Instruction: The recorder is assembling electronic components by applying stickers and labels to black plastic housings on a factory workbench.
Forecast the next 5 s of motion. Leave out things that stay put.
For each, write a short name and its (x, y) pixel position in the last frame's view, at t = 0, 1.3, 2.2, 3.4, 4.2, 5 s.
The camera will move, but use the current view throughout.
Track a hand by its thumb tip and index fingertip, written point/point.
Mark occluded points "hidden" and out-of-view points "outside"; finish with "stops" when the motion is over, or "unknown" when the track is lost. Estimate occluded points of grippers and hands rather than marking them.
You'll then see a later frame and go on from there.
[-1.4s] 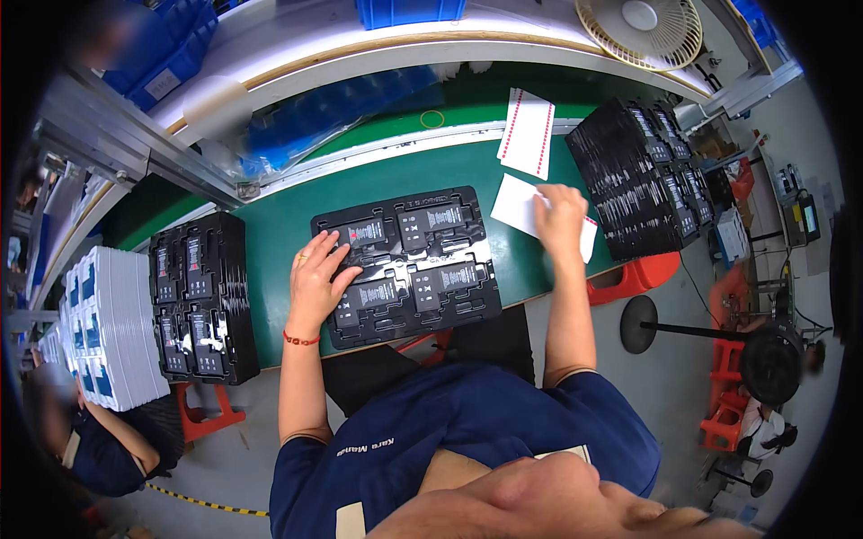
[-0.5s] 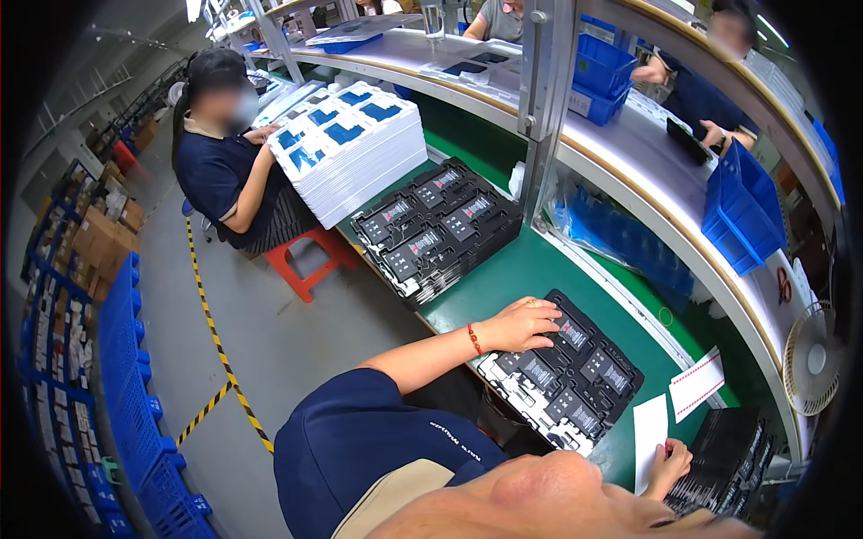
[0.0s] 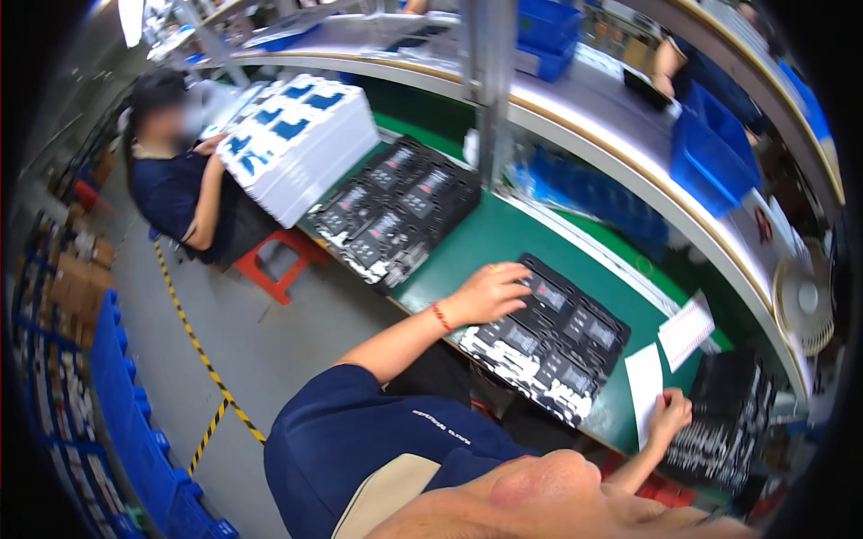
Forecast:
small red sticker: hidden (522, 316) (519, 322) (510, 334) hidden hidden
left hand: (521, 307)/(527, 293) (510, 329)/(513, 324) (508, 328)/(511, 322) (562, 332)/(582, 324) (585, 319)/(592, 314) unknown
right hand: (660, 401)/(665, 397) (524, 324)/(525, 307) (525, 331)/(530, 324) (655, 400)/(657, 401) (610, 317)/(615, 299) (607, 318)/(617, 299)

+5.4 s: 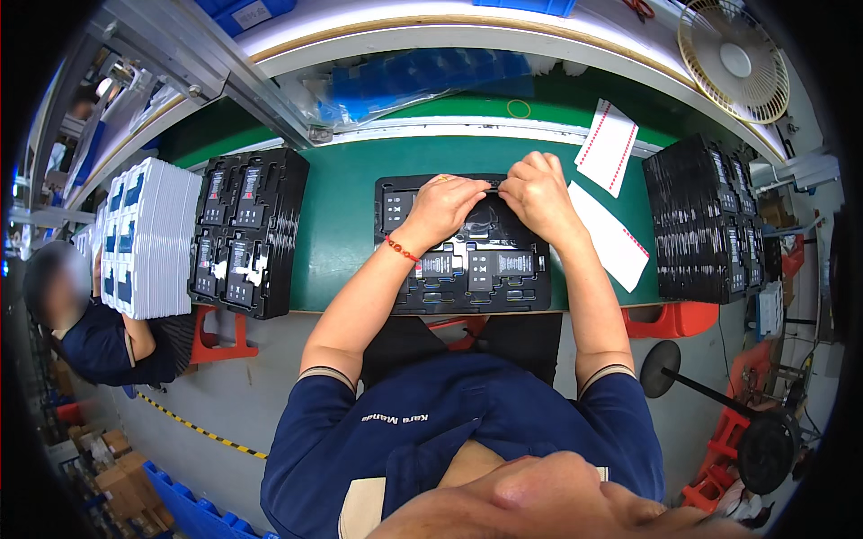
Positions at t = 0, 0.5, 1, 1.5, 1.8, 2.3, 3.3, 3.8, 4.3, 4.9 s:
black plastic tray of batteries: (462, 245) (462, 245) (462, 245) (462, 245) (462, 245) (462, 245) (462, 245) (462, 245) (448, 242) (419, 264)
small red sticker: hidden hidden hidden hidden hidden hidden hidden hidden (413, 274) (397, 299)
small red sticker: (496, 190) (493, 199) (493, 199) (493, 199) (493, 199) (493, 199) (493, 199) (493, 199) (485, 204) (461, 224)
small red sticker: hidden hidden hidden (620, 241) (613, 248) (501, 234) (498, 248) (497, 256) (496, 262) (483, 278)
left hand: (482, 198)/(485, 187) (479, 235)/(480, 210) (473, 262)/(480, 243) (473, 291)/(487, 268) (483, 274)/(489, 260) (492, 254)/(492, 247) (488, 252)/(491, 246) (499, 300)/(492, 264) (397, 290)/(378, 275) (380, 298)/(390, 278)
right hand: (506, 196)/(507, 191) (605, 219)/(612, 209) (618, 240)/(623, 232) (621, 243)/(624, 242) (617, 242)/(617, 244) (506, 238)/(499, 223) (508, 254)/(509, 246) (532, 259)/(541, 231) (533, 248)/(541, 225) (534, 247)/(540, 220)

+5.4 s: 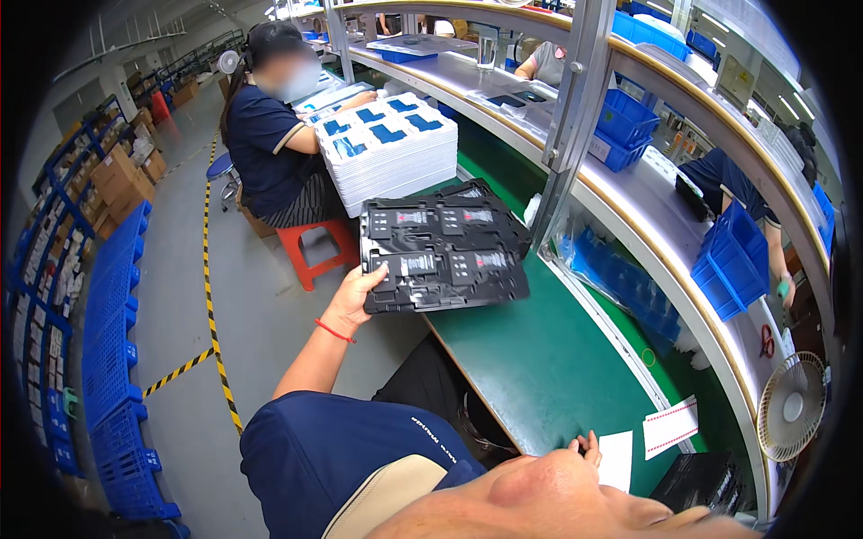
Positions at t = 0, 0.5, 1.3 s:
black plastic tray of batteries: (440, 248) (443, 224) (440, 230)
small red sticker: (406, 267) (418, 248) hidden
small red sticker: (467, 217) (449, 195) hidden
small red sticker: (479, 261) (475, 225) hidden
left hand: (386, 266)/(396, 261) (404, 251)/(388, 235) (395, 242)/(384, 229)
right hand: (576, 444)/(591, 435) (573, 446)/(587, 436) (559, 435)/(574, 428)

